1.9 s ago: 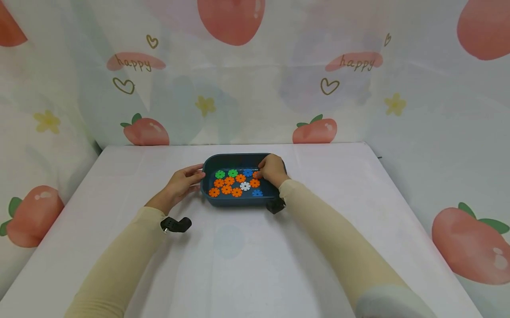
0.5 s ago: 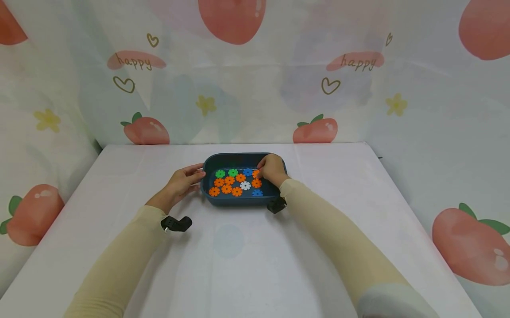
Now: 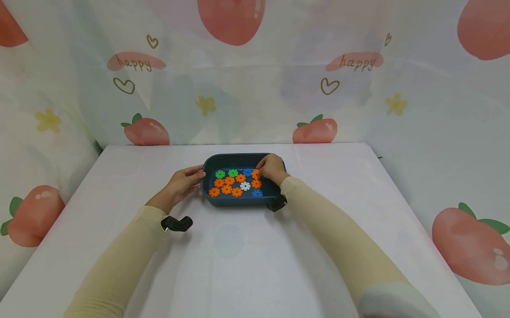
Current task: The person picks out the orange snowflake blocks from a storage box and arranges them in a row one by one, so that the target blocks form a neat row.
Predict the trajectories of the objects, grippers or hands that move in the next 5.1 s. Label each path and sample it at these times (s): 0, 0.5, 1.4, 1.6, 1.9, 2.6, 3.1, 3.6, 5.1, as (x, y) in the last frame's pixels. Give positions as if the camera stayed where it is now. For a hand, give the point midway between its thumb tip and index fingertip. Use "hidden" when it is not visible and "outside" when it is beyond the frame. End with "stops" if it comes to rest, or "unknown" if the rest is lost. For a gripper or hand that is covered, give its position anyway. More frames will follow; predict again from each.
orange snowflake block: (257, 174) (256, 173) (268, 163) (274, 161) (281, 159) (294, 161) (298, 168) (299, 171) (297, 172)
right hand: (267, 172) (267, 170) (280, 160) (285, 158) (292, 156) (305, 159) (311, 165) (311, 169) (297, 160)

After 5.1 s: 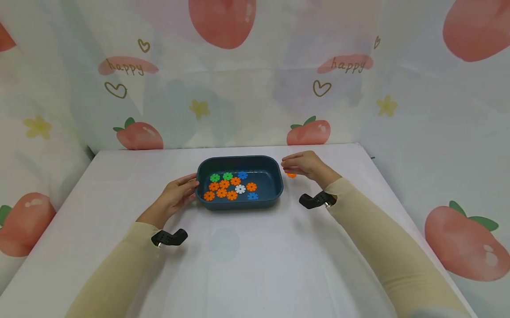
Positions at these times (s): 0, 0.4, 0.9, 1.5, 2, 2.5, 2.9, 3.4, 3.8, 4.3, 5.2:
right hand: (291, 162) (275, 169) (264, 174) (261, 180) stops

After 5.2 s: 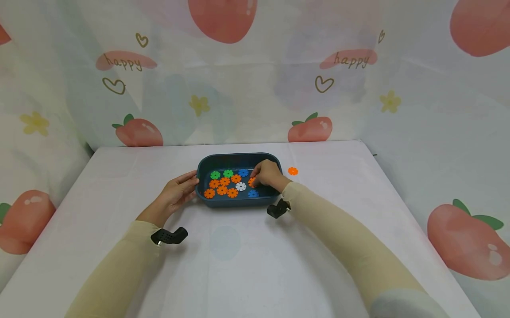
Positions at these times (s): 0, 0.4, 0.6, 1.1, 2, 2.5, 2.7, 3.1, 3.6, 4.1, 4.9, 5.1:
orange snowflake block: (253, 182) (253, 181) (253, 182) (258, 176) (279, 165) (288, 162) (294, 160) (302, 162) (307, 168) stops
right hand: (261, 181) (262, 179) (262, 179) (268, 173) (289, 162) (298, 158) (304, 157) (313, 159) (318, 166) (317, 168) (304, 159) (291, 156)

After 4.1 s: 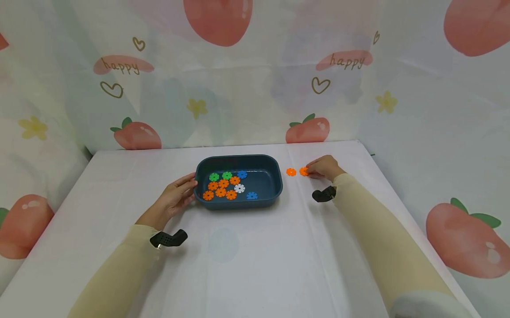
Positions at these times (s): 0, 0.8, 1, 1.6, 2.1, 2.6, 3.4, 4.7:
right hand: (315, 169) (302, 159) (289, 157) (262, 164) (251, 171) (246, 175) (243, 177) (241, 179)

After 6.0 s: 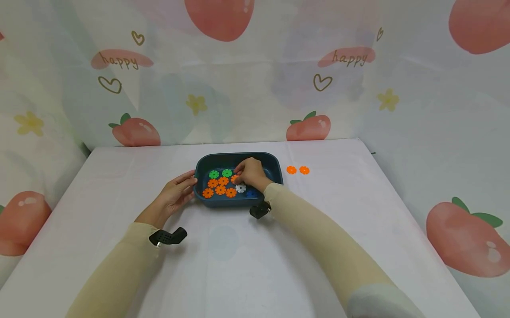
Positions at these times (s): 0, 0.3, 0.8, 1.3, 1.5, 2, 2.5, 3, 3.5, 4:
orange snowflake block: (236, 178) (239, 177) (242, 176) (248, 174) (249, 173) (254, 168) (260, 166) (268, 159) (280, 155) (294, 157)
right hand: (243, 177) (246, 176) (251, 174) (258, 172) (259, 170) (263, 166) (269, 163) (278, 156) (291, 152) (305, 154)

